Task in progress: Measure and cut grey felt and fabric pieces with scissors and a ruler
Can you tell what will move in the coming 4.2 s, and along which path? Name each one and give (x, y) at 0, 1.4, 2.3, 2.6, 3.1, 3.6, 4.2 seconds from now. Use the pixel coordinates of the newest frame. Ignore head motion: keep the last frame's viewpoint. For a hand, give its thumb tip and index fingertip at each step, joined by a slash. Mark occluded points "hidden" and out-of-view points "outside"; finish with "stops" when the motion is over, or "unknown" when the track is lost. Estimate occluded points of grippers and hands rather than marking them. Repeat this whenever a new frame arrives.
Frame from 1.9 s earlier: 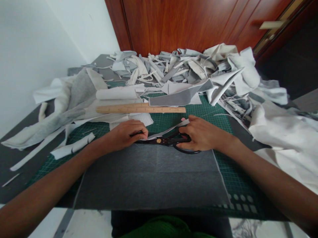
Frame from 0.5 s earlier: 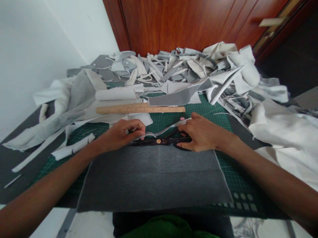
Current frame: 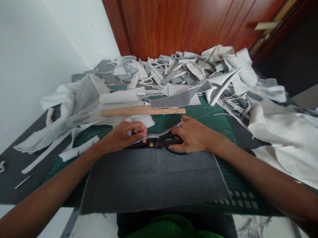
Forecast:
black tailor scissors: (158, 144) (172, 148) (172, 147) (172, 147) (166, 148) stops
thin trimmed fabric strip: (155, 135) (156, 143) (156, 142) (156, 142) (154, 143) stops
left hand: (149, 136)/(144, 139) (142, 147)/(137, 151) (140, 144)/(135, 148) stops
right hand: (168, 149)/(178, 142) (185, 151)/(194, 147) (184, 150)/(195, 147) (185, 150)/(195, 147) (179, 152)/(188, 148) (177, 151)/(188, 148) (177, 150)/(189, 148)

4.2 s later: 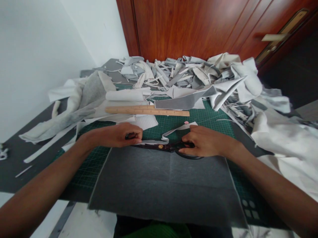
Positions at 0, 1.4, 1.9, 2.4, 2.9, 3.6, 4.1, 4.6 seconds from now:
black tailor scissors: (167, 147) (160, 147) (160, 147) (165, 149) (152, 150) (145, 147) (150, 147) (206, 123)
thin trimmed fabric strip: (156, 141) (151, 141) (151, 141) (150, 140) (146, 139) (142, 137) (141, 129) (143, 112)
left hand: (142, 143)/(136, 145) (141, 141)/(135, 144) (141, 140)/(135, 142) (139, 138)/(132, 142) (140, 137)/(132, 142) (138, 135)/(131, 139) (133, 113)/(130, 121) (135, 110)/(136, 105)
right hand: (179, 152)/(191, 151) (172, 152)/(182, 150) (172, 152)/(184, 151) (177, 163)/(188, 153) (164, 164)/(175, 151) (154, 156)/(167, 146) (162, 151)/(174, 141) (214, 129)/(221, 134)

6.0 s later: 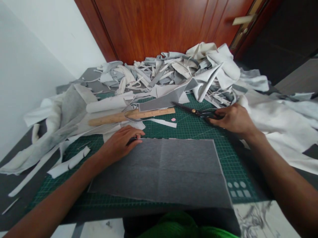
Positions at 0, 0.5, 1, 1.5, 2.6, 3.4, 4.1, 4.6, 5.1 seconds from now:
black tailor scissors: (199, 113) (200, 112) (204, 104) (204, 107) (209, 97) (210, 104) (206, 106) (203, 109) (203, 109)
straight wooden ruler: (140, 115) (140, 115) (140, 115) (140, 115) (141, 114) (168, 174) (129, 151) hidden hidden
thin trimmed fabric strip: (133, 112) (133, 112) (133, 112) (133, 112) hidden (157, 147) (137, 131) (141, 130) (141, 130)
left hand: (141, 140)/(142, 138) (144, 150)/(153, 139) (197, 209)/(199, 168) (182, 208)/(192, 172) (144, 117)/(151, 113) (177, 179)/(195, 191) (133, 129)/(150, 130) unknown
right hand: (209, 117)/(217, 121) (210, 117)/(217, 118) (214, 111)/(221, 113) (213, 113)/(219, 114) (217, 106)/(222, 111) (215, 110)/(222, 114) (213, 112)/(222, 116) (211, 114)/(220, 117) (211, 114)/(219, 116)

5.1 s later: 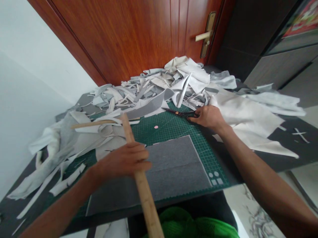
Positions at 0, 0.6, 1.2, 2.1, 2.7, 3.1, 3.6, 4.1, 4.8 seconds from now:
straight wooden ruler: hidden (158, 170) (161, 173) (157, 161) (157, 166) stops
curved grey felt piece: (150, 106) (150, 106) (150, 106) (150, 106) (150, 106) (148, 103) (151, 96) stops
right hand: (188, 117)/(196, 118) (188, 118)/(195, 117) (188, 118)/(195, 119) (188, 115)/(190, 116) (150, 119)/(149, 118) (136, 115)/(135, 118) (157, 107)/(156, 99) (171, 102)/(171, 102) (121, 135)/(129, 135)

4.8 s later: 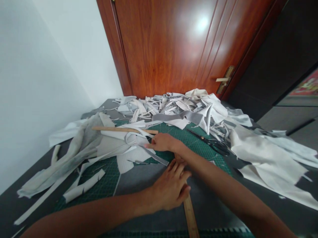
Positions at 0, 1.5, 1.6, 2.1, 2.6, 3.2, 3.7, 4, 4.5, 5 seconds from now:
curved wooden ruler: (126, 130) (126, 130) (127, 128) (142, 124) stops
bunch of white fabric scraps: (127, 140) (124, 136) (125, 134) (145, 94) (130, 129) stops
large cream fabric pieces: (263, 151) (263, 151) (263, 151) (263, 151) (263, 151) (271, 148) (316, 119) outside (298, 153) (298, 153)
left hand: (190, 190)/(192, 177) (187, 191)/(195, 175) (188, 190)/(194, 174) (190, 190)/(191, 178) (190, 190)/(191, 178) (186, 184)/(192, 176) (185, 182)/(192, 175) (186, 181)/(193, 175) (184, 182)/(193, 173) (184, 184)/(192, 175)
right hand: (147, 145)/(154, 148) (131, 138)/(127, 134) (133, 130)/(129, 129) (152, 78)/(148, 75) (175, 128)/(172, 122) (246, 147)/(244, 141) outside outside (221, 131)/(223, 121) (217, 117)/(219, 115)

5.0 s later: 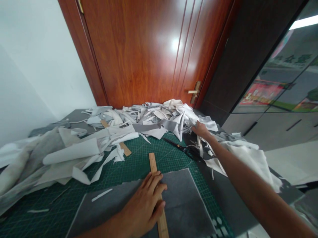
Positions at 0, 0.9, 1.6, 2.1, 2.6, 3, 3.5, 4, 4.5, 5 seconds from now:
curved wooden ruler: (116, 138) (116, 138) (116, 138) (116, 138) (116, 138) (117, 143) (148, 121) (151, 127) (154, 133) hidden
curved grey felt piece: (154, 126) (154, 126) (153, 125) (169, 97) (139, 121) stops
bunch of white fabric scraps: (99, 146) (99, 146) (99, 146) (99, 146) (99, 150) (95, 147) (144, 131) (141, 132) (129, 135) (129, 135)
folded white fabric piece: hidden hidden hidden hidden (70, 162) (70, 159) (69, 160) (69, 160) (71, 158) (143, 112)
left hand: (160, 203)/(168, 191) (159, 204)/(168, 191) (165, 209)/(168, 193) (164, 208)/(168, 193) (165, 210)/(170, 187) (167, 214)/(174, 195) (167, 212)/(169, 187) (166, 212)/(170, 184) (165, 215)/(169, 186) (167, 213)/(170, 186)
right hand: (191, 127)/(193, 124) (182, 121)/(185, 109) (148, 126)/(150, 122) (173, 101)/(177, 96) (95, 164)/(100, 139) (107, 140)/(109, 137) (146, 115)/(147, 115) (137, 125)/(141, 113) (81, 165)/(74, 163) (141, 114)/(144, 112)

